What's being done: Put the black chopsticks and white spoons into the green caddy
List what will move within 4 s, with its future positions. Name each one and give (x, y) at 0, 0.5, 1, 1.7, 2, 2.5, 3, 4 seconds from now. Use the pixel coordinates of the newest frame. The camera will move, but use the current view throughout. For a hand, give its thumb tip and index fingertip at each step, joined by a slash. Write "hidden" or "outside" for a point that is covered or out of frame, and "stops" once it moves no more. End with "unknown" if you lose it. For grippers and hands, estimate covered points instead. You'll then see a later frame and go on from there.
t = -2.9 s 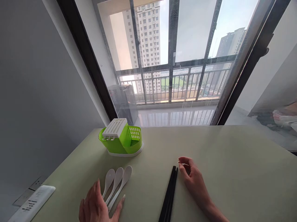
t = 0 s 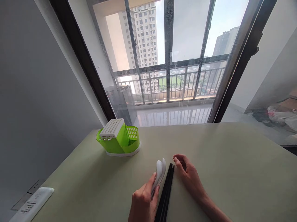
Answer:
green utensil caddy: (119, 139) (119, 139) (119, 139) (119, 139) (119, 139) (119, 139) (134, 139) (172, 136)
white soup spoon: (157, 175) (180, 177) (184, 187) (183, 183) (181, 189) (179, 193) stops
white soup spoon: (162, 172) (183, 177) (186, 187) (189, 187) (189, 192) stops
white soup spoon: (160, 173) (181, 177) (185, 187) (187, 187) (190, 198) (189, 201) stops
left hand: (153, 186)/(159, 173) (176, 193)/(182, 177) (176, 198)/(183, 179) (181, 205)/(185, 186) (183, 203)/(183, 187) (117, 141)/(111, 131) (140, 142)/(132, 129) (158, 143)/(160, 130)
right hand: (176, 158)/(174, 159) (179, 155)/(176, 155) (173, 161)/(172, 161) (177, 161)/(175, 161) (183, 155)/(180, 155) (193, 150)/(191, 148) (191, 150)/(190, 149) (189, 151)/(187, 151)

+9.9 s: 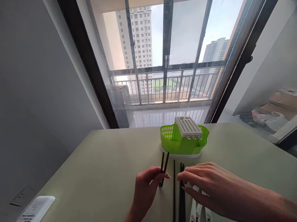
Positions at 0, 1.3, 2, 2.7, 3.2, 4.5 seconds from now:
pair of black chopsticks: (164, 170) (166, 162) (170, 124) (171, 125) (174, 121) (174, 121)
left hand: (163, 172)/(166, 175) (166, 176)/(168, 177) (164, 175)/(167, 181) (165, 176)/(167, 180) (166, 178)/(167, 183) (145, 164)/(144, 165)

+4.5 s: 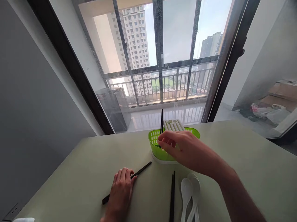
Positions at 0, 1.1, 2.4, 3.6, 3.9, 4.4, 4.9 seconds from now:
pair of black chopsticks: (130, 181) (133, 132) (148, 124) (160, 130) stops
pair of black chopsticks: (173, 196) (173, 196) (173, 196) (173, 196) (163, 202) (137, 188) (127, 139)
left hand: (134, 175)/(133, 176) (134, 129)/(135, 129) (150, 122)/(149, 122) (172, 193)/(166, 184) (162, 203)/(161, 194) (144, 178)/(145, 179) (122, 136)/(123, 135)
right hand: (161, 142)/(158, 145) (149, 147)/(154, 158) (179, 123)/(175, 114) (164, 137)/(158, 129) (162, 141)/(157, 133) (176, 131)/(171, 126) (155, 151)/(156, 162)

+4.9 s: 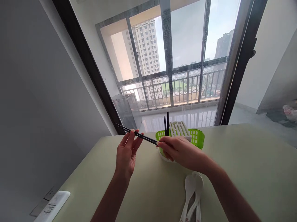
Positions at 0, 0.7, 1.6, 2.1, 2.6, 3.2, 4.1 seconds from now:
pair of black chopsticks: (137, 134) (141, 135) (160, 129) (164, 127) stops
white soup spoon: (188, 195) (188, 195) (188, 195) (188, 195) (188, 195) (162, 184) (164, 135)
left hand: (133, 132)/(134, 131) (132, 132)/(133, 129) (165, 125)/(161, 125) (158, 125)/(157, 124) (190, 181)/(186, 172) (168, 163)/(169, 167) (163, 132)/(164, 129)
right hand: (158, 143)/(159, 153) (164, 143)/(170, 154) (178, 124)/(177, 124) (182, 122)/(179, 122) (172, 131)/(170, 134) (167, 140)/(165, 142) (187, 127)/(183, 125)

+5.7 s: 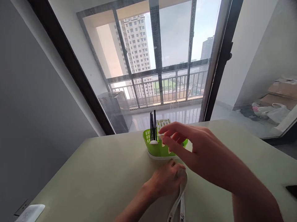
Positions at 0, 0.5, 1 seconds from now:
right hand: (163, 138)/(160, 139) (164, 138)/(160, 139) (156, 140)/(154, 144)

